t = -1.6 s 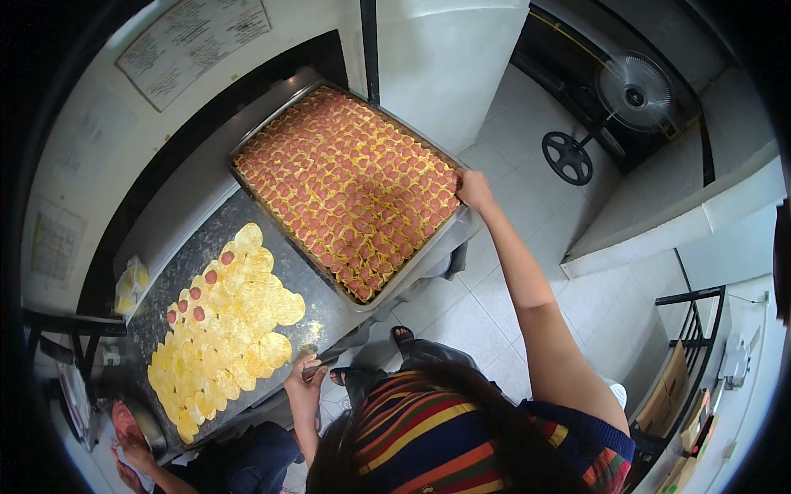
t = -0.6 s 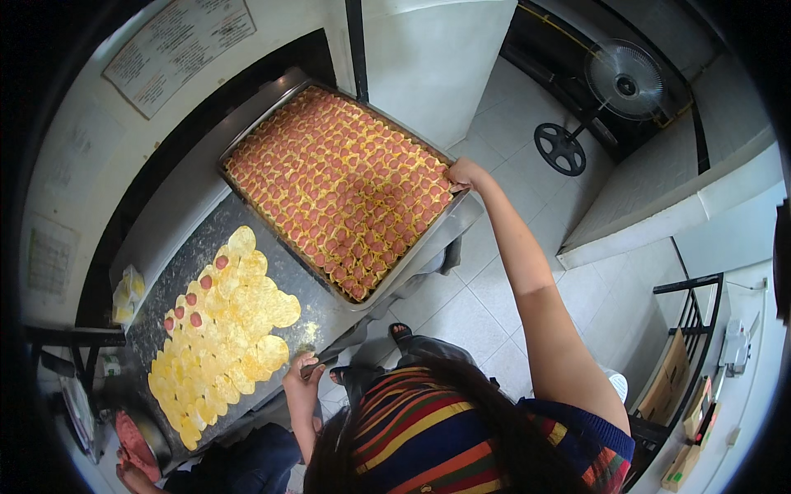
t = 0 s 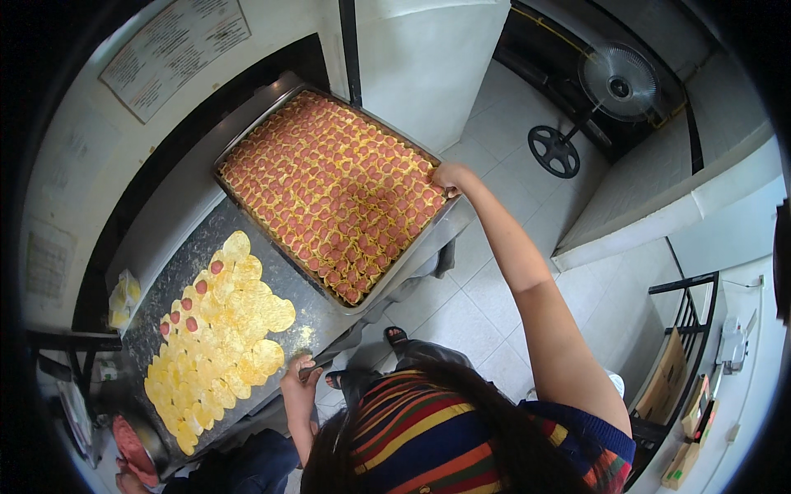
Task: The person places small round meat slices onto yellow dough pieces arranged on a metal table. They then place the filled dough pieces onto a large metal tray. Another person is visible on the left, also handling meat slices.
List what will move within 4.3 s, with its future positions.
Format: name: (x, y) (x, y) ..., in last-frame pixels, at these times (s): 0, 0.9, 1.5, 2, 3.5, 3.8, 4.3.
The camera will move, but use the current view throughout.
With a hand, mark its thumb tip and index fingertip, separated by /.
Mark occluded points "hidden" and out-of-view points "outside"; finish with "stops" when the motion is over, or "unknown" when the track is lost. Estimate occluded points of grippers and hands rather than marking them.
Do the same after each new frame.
left hand: (318, 370)/(308, 357) (318, 370)/(309, 358) (325, 364)/(316, 352) (320, 373)/(310, 359) (312, 385)/(298, 375) (305, 441)/(294, 439) (292, 457)/(283, 456)
right hand: (438, 180)/(441, 187) (443, 175)/(443, 183) (445, 185)/(443, 187) (439, 181)/(440, 186) (284, 205)/(273, 207) (184, 300)/(179, 300) (181, 306)/(179, 302)

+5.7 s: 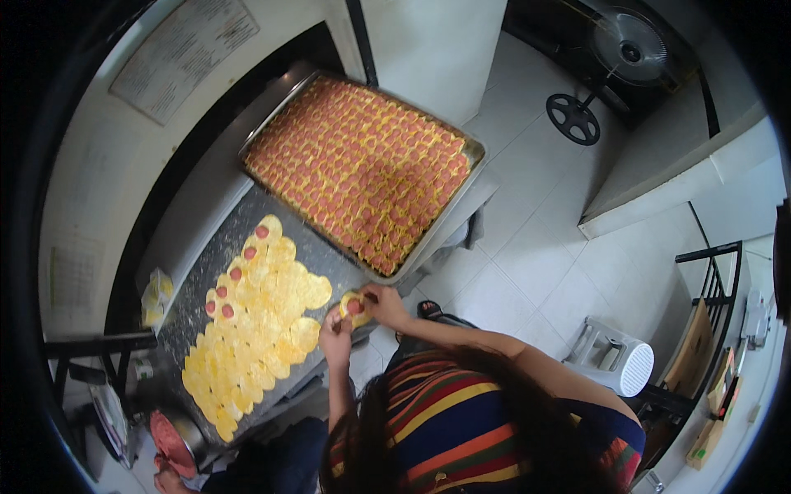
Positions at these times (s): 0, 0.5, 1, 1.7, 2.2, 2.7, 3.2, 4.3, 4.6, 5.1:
yellow dough wrapper with meat: (355, 308) (366, 303) (356, 308) (354, 308) (356, 309) (356, 310) (356, 311) (360, 290) (473, 150) (466, 150)
left hand: (346, 317)/(343, 307) (361, 311)/(355, 300) (359, 315)/(343, 304) (354, 320)/(343, 301) (353, 320)/(345, 304) (352, 319)/(348, 304) (352, 320)/(347, 306) (342, 329)/(334, 319) (345, 331)/(338, 322) (380, 317)/(368, 306)
right hand: (363, 301)/(360, 294) (380, 300)/(371, 292) (369, 315)/(360, 293) (369, 307)/(357, 296) (367, 306)/(356, 297) (365, 308)/(355, 298) (364, 310)/(354, 301) (367, 296)/(352, 284) (472, 164)/(465, 148) (474, 163)/(472, 161)

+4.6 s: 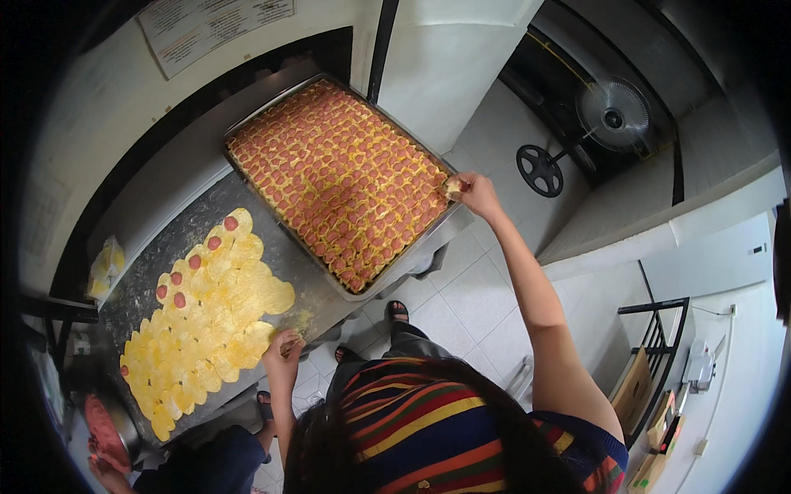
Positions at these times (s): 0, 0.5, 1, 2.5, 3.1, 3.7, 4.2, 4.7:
yellow dough wrapper with meat: (454, 186) (442, 184) (443, 191) (435, 184) (440, 188) stops
left hand: (299, 343)/(293, 332) (339, 333)/(328, 320) (320, 326)/(310, 311) (313, 321)/(306, 304) (322, 309)/(316, 291) (332, 310)/(326, 293) (338, 309)/(333, 291) (343, 310)/(335, 292)
right hand: (449, 199)/(446, 183) (447, 198)/(445, 196) (444, 199)/(452, 196) (433, 193)/(431, 195) (431, 195)/(433, 196) (447, 187)/(445, 192) (449, 189)/(444, 191) (444, 190)/(449, 186)

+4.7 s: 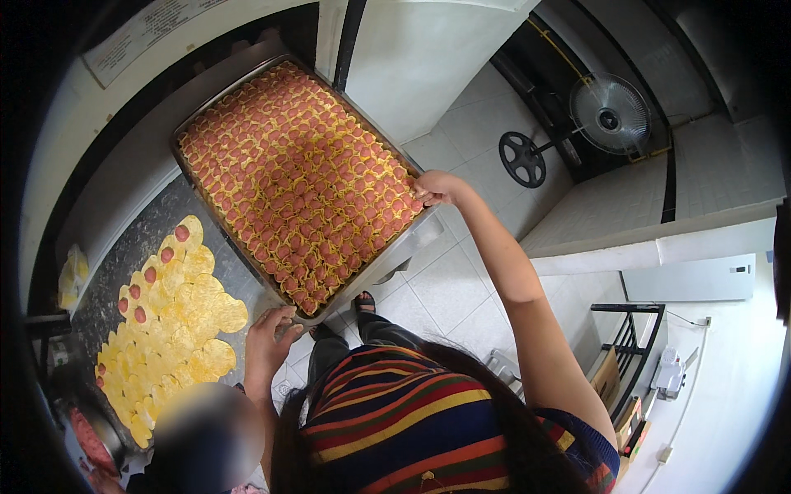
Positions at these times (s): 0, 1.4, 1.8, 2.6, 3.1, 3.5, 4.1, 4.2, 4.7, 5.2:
left hand: (299, 330)/(290, 311) (291, 329)/(284, 311) (289, 323)/(282, 307) (299, 331)/(291, 314) (304, 340)/(293, 325) (290, 352)/(277, 340) (142, 328)/(141, 324) (131, 316)/(132, 315) (128, 297)/(124, 297) (112, 290)/(117, 286)
right hand: (416, 192)/(422, 189) (408, 193)/(410, 196) (402, 199)/(401, 201) (409, 195)/(410, 201) (422, 188)/(418, 195) (428, 200)/(429, 201) (192, 262)/(178, 257) (198, 280)/(183, 276) (289, 308)/(275, 296) (289, 307)/(276, 298)

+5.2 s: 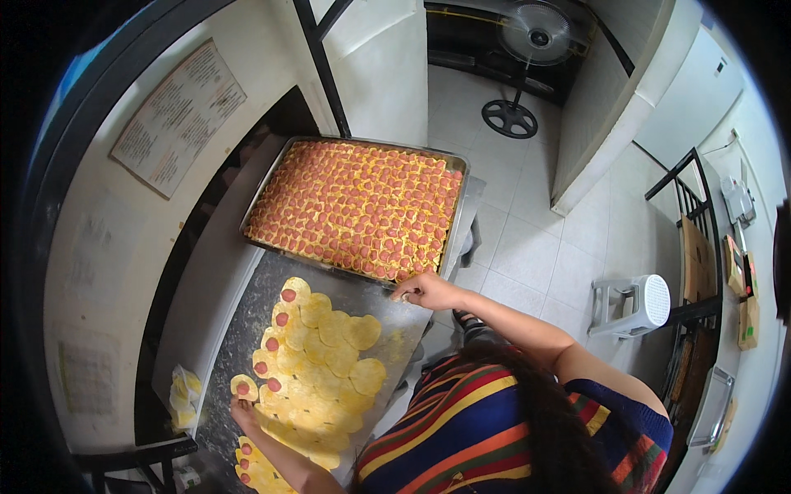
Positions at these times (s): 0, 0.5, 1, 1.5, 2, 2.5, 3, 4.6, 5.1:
yellow dough wrapper with meat: (243, 389) (251, 379) (396, 341) (399, 339) (396, 338) (403, 338) (398, 340) (392, 342) (391, 340)
left hand: (233, 395)/(235, 391) (246, 391)/(247, 383) (382, 353)/(379, 348) (398, 349)/(390, 343) (404, 349)/(391, 346) (404, 348)/(390, 340) (403, 352)/(389, 337) (393, 353)/(383, 341) (396, 351)/(384, 340)
right hand: (408, 297)/(394, 297) (397, 306)/(385, 305) (403, 325)/(403, 330) (411, 334)/(402, 329) (416, 340)/(407, 329) (418, 333)/(406, 326) (412, 338)/(396, 330) (405, 338)/(389, 333) (404, 338)/(391, 335)

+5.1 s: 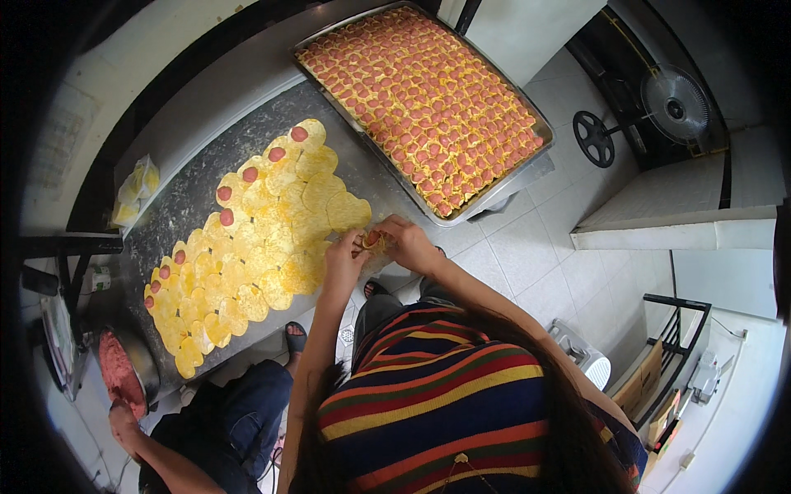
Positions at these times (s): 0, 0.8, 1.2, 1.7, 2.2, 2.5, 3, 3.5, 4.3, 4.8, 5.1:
yellow dough wrapper with meat: (372, 240) (368, 242) (440, 193) (541, 130) (532, 127) (533, 132) hidden hidden hidden hidden hidden
left hand: (368, 253)/(364, 235) (363, 252)/(361, 236) (360, 265)/(357, 252) (377, 279)/(374, 263) (386, 280)/(382, 262) (392, 280)/(387, 263) (393, 276)/(390, 259) (388, 275)/(386, 258) (267, 199)/(263, 193) (225, 203)/(219, 202) (209, 191)/(210, 190)
right hand: (385, 246)/(375, 235) (377, 250)/(369, 235) (442, 201)/(440, 182) (542, 135)/(537, 128) (534, 135)/(530, 127) (536, 135)/(535, 117) (533, 129)/(530, 111) (533, 133)/(531, 110) (565, 129)/(573, 93) (579, 184)/(586, 149) (546, 172)/(551, 141)

